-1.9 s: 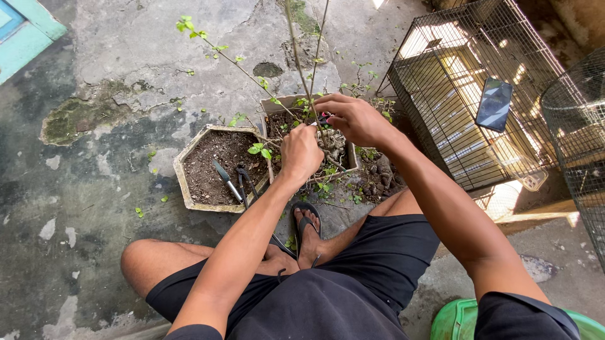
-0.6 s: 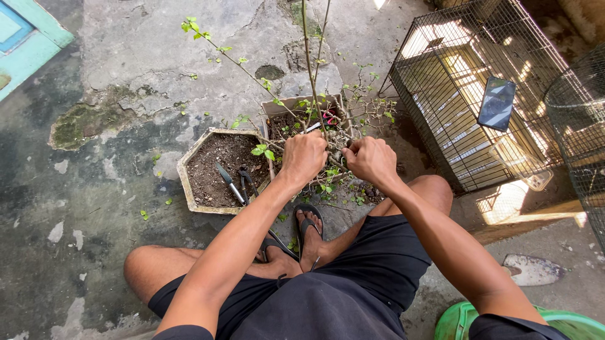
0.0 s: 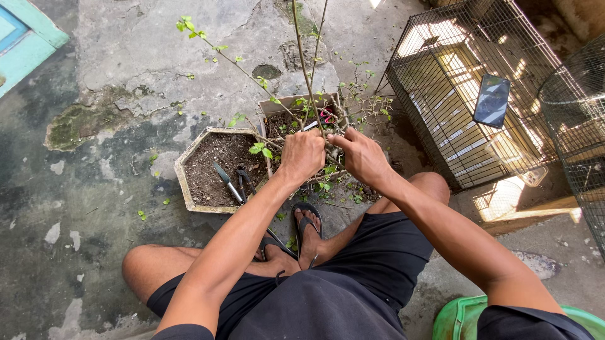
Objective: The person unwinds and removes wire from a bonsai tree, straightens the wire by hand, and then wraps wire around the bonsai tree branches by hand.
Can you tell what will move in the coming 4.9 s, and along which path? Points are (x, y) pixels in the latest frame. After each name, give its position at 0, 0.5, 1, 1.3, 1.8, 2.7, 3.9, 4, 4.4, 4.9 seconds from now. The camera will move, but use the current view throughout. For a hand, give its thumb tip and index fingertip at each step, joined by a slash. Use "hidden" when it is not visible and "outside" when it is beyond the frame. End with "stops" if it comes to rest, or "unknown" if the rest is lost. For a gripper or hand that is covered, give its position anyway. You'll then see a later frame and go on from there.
thin silver bonsai wire: (327, 139) (328, 146) (324, 145) (321, 144) (316, 143) (313, 135) (312, 140) (312, 139) (311, 135) (327, 145)
left hand: (316, 144)/(314, 151) (315, 144)/(312, 149) (316, 143)/(314, 146) (317, 142)/(313, 145) (323, 153)/(317, 153) (320, 147)/(302, 144) (315, 154)/(308, 153) (316, 154)/(309, 150) (312, 148)/(309, 148) (327, 159)/(319, 149)
right hand: (348, 149)/(332, 138) (335, 157)/(332, 155) (332, 163)/(329, 167) (322, 159)/(320, 157) (318, 143)/(327, 129) (321, 133)/(318, 131) (319, 139)/(308, 145) (318, 140)/(306, 146) (316, 135)/(311, 135) (344, 137)/(337, 134)

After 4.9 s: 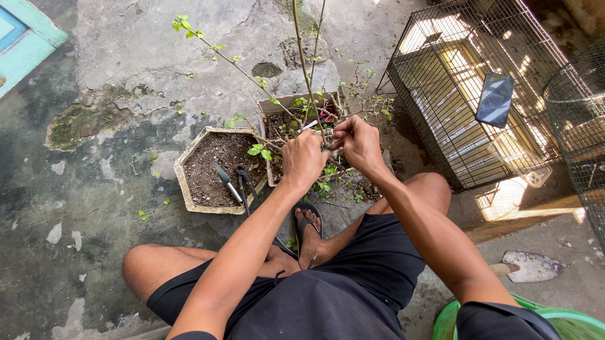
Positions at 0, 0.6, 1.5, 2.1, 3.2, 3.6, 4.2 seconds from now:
thin silver bonsai wire: (328, 144) (331, 148) (323, 141) (316, 131) (322, 134) (321, 136) (326, 143)
right hand: (344, 135)/(338, 132) (344, 146)/(344, 147) (338, 135)/(329, 136) (318, 130)/(316, 130) (319, 123)/(321, 133) (319, 123)/(318, 133) (338, 124)/(332, 136)

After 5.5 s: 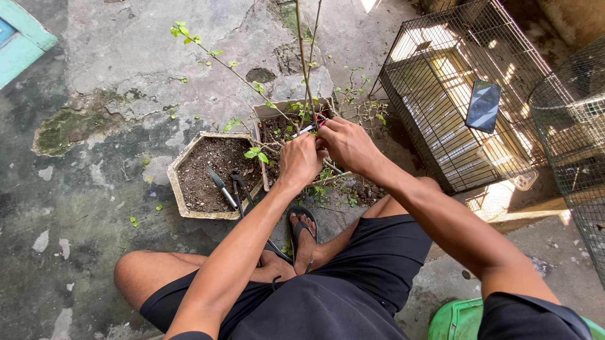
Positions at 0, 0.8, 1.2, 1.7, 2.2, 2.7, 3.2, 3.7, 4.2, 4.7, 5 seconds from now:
thin silver bonsai wire: hidden (315, 137) (314, 136) (315, 137) (315, 133) (323, 135) (324, 141) (323, 143) (326, 143) stops
right hand: (325, 145)/(326, 138) (316, 137)/(322, 130) (313, 132)/(316, 127) (320, 133)/(322, 137) (319, 132)/(312, 133) (322, 131)/(325, 134) (331, 136)/(328, 134) (330, 138)/(332, 137) stops

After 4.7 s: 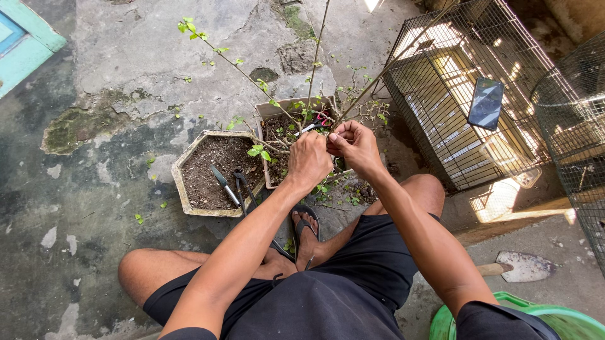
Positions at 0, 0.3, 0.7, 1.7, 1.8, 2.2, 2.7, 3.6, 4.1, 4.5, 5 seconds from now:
left hand: (321, 149)/(320, 145) (320, 149)/(319, 145) (327, 138)/(324, 133) (323, 136)/(323, 134) (322, 135)/(323, 133) (325, 137)/(327, 135) (326, 137)/(329, 136) (326, 139)/(330, 141) (317, 145)/(322, 139) (326, 143)/(324, 138) (326, 141)/(323, 137)

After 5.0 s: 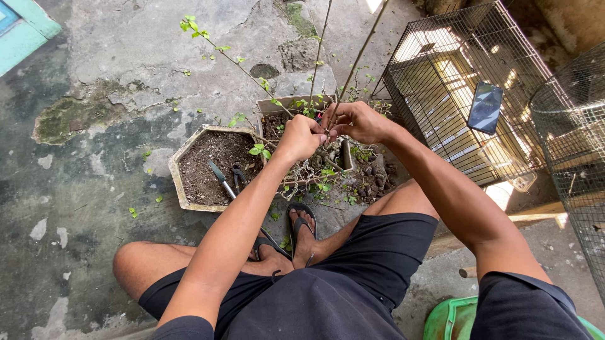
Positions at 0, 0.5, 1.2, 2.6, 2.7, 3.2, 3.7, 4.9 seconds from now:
thin silver bonsai wire: (327, 133) (327, 132) (333, 130) (341, 165) (340, 165) (346, 177) (333, 168) (347, 175)
left hand: (325, 138)/(322, 134) (326, 131)/(329, 136) (332, 132)/(337, 133) (263, 193)/(267, 193) (265, 191)/(268, 193) (264, 196)/(267, 199) (265, 195)/(268, 198) (328, 180)/(328, 180)
right hand: (333, 130)/(327, 125) (331, 134)/(330, 133) (341, 128)/(335, 127) (350, 167)/(352, 164) (350, 167)/(347, 168) (377, 171)/(353, 171) (323, 171)/(338, 168) (381, 184)/(376, 183)

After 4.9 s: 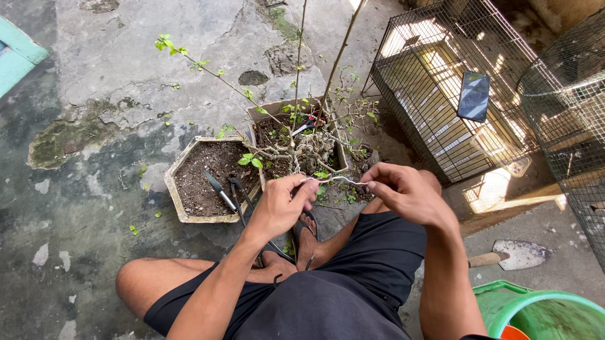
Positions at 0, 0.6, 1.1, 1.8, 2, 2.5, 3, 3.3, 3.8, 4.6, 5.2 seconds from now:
thin silver bonsai wire: (337, 178) (319, 185) (332, 190) (321, 197) (323, 193) (352, 144) (318, 136) (314, 131) (311, 123) (307, 124) (312, 119)
left hand: (318, 186)/(318, 185) (293, 191)/(288, 188) (306, 214)/(301, 211) (314, 196)/(299, 202) (318, 200)/(304, 208) (307, 173)/(299, 169) (300, 144)/(303, 138) (299, 141)/(298, 143) (300, 139)/(300, 140) (299, 126)/(297, 131) (298, 124)/(297, 126)
right hand: (371, 185)/(367, 184) (353, 185)/(343, 191) (372, 176)/(360, 187) (328, 202)/(333, 198) (330, 195)/(326, 187) (371, 141)/(368, 144) (327, 136)/(323, 135) (323, 134)/(320, 134) (327, 123)/(319, 129) (307, 122)/(308, 122) (325, 121)/(324, 111)

